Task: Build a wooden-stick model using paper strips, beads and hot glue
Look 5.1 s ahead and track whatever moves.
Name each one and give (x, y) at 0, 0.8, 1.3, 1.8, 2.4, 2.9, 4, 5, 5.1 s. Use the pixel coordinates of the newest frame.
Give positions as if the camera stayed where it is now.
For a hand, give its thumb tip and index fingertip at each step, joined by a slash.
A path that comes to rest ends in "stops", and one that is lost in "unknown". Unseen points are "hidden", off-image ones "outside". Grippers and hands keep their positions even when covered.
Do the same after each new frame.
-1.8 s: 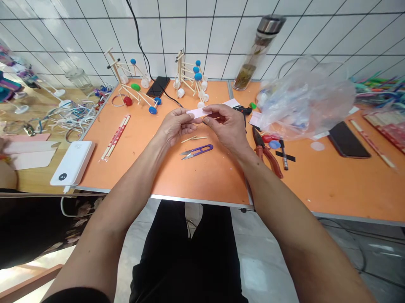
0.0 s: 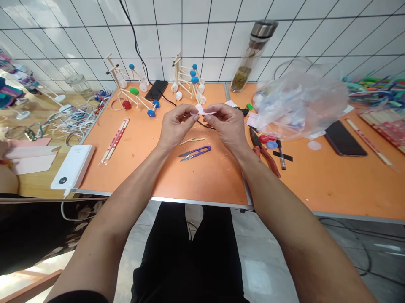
left hand: (202, 115)/(194, 114) (203, 113)/(198, 117) (205, 112)/(195, 120) (206, 112)/(195, 120) (207, 112)/(194, 120) (210, 113)/(196, 109) (209, 111)/(197, 119) stops
right hand: (200, 115)/(204, 112) (200, 112)/(206, 114) (200, 111)/(208, 114) (199, 109)/(209, 114) (199, 111)/(210, 114) (198, 112)/(213, 110) stops

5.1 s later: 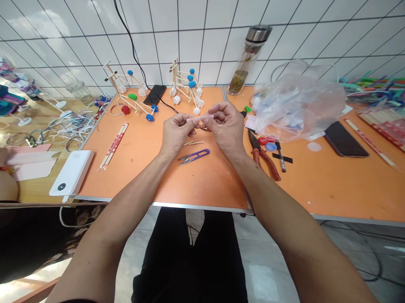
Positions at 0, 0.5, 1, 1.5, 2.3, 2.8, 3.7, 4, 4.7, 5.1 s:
pale pink paper strip: (200, 119) (201, 119) (200, 121) (197, 119) (197, 120) (195, 124) (207, 112) (197, 119) (198, 122) (198, 123)
left hand: (206, 114)/(195, 122) (207, 115)/(197, 122) (208, 118)/(195, 125) (206, 117)/(194, 125) (205, 118)/(194, 125) (211, 121)/(194, 128) (196, 110)/(183, 119) (196, 105)/(190, 126) (202, 114)/(193, 124) (203, 122)/(197, 127)
right hand: (195, 116)/(210, 114) (199, 116)/(213, 113) (197, 116)/(207, 114) (194, 119)/(198, 121) (199, 114)/(201, 123) (193, 120)/(198, 128) (206, 106)/(212, 116) (200, 117)/(200, 121) (197, 118)/(203, 110) (196, 123)/(202, 113)

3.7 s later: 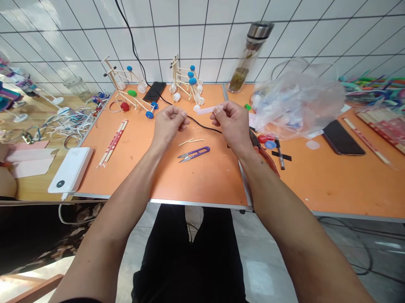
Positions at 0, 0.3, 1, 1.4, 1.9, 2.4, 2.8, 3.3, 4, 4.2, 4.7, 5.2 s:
pale pink paper strip: (208, 109) (197, 116) (198, 119) (198, 121) (199, 121) (200, 116) (198, 121) (202, 120) (204, 117) (201, 117) (200, 113) (191, 118)
left hand: (196, 107)/(183, 116) (197, 102)/(190, 123) (203, 112)/(193, 122) (204, 119)/(197, 125) (203, 121)/(196, 126) (196, 116)/(190, 122) (203, 121)/(196, 126) (196, 122)/(191, 125) (205, 117)/(194, 124) (202, 117)/(192, 123) (197, 117)/(190, 123) (196, 115)/(191, 122)
right hand: (207, 103)/(212, 114) (201, 115)/(200, 118) (197, 116)/(203, 108) (196, 120)/(202, 110) (195, 121)/(202, 111) (204, 108)/(210, 107) (192, 119)/(200, 124) (204, 110)/(212, 116) (193, 118)/(203, 117) (203, 109)/(210, 115) (203, 111)/(205, 116) (199, 123)/(192, 124)

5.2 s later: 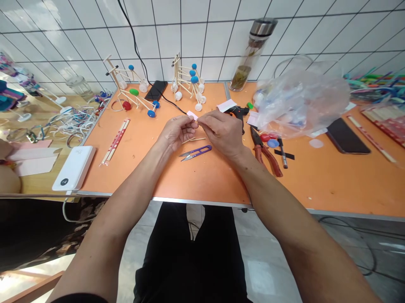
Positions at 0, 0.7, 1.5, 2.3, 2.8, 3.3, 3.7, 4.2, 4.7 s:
pale pink paper strip: (193, 116) (195, 112) (193, 117) (195, 116) (198, 117) (205, 115) (203, 116) (201, 119) (203, 116)
left hand: (198, 114)/(193, 120) (201, 109)/(191, 118) (197, 109)/(188, 117) (201, 110)/(191, 117) (204, 119)/(195, 124) (206, 116)/(198, 117) (206, 117)/(196, 121) (209, 119)/(198, 124) (202, 119)/(195, 123)
right hand: (201, 121)/(194, 123) (199, 119)/(200, 122) (194, 127)/(197, 131) (192, 127)/(196, 130) (197, 115)/(202, 112) (206, 107)/(211, 112) (201, 108)/(209, 114) (197, 115)/(204, 121) (203, 104)/(206, 118)

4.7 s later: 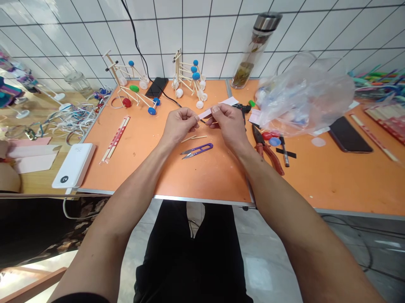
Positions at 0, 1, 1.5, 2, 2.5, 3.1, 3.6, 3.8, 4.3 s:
left hand: (203, 117)/(196, 121) (203, 118)/(197, 120) (203, 118)/(197, 113) (199, 113)/(198, 106) (200, 112)/(198, 106) (198, 106)/(194, 108) (198, 105)/(192, 110) (199, 104)/(192, 110) (202, 107)/(194, 112)
right hand: (205, 102)/(208, 116) (204, 107)/(214, 115) (206, 100)/(213, 112) (202, 106)/(207, 115) (205, 106)/(209, 113) (197, 110)/(204, 118) (194, 116)/(202, 116) (196, 111)/(202, 117) (192, 113)/(202, 118)

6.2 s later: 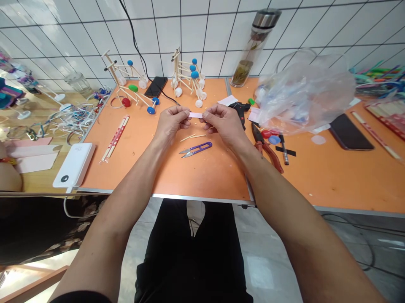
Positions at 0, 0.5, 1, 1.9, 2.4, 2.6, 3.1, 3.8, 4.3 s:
pale pink paper strip: (196, 114) (194, 109) (195, 108) (177, 102) (176, 103) (174, 103) (177, 103) (181, 104) (182, 105)
purple thread snips: (197, 149) (197, 149) (197, 149) (192, 156) (195, 119) (192, 114) (193, 115) (193, 117) (195, 120)
left hand: (194, 111)/(187, 113) (188, 99)/(188, 105) (203, 107)/(193, 114) (185, 100)/(175, 109) (181, 101)/(175, 108) (180, 100)/(174, 107) (184, 101)/(178, 108) (188, 102)/(180, 109) (189, 107)/(180, 110)
right hand: (195, 112)/(206, 116) (199, 112)/(203, 115) (199, 113)/(200, 117) (196, 158)/(199, 158) (191, 128)/(196, 127) (188, 116)/(192, 122) (189, 112)/(193, 126) stops

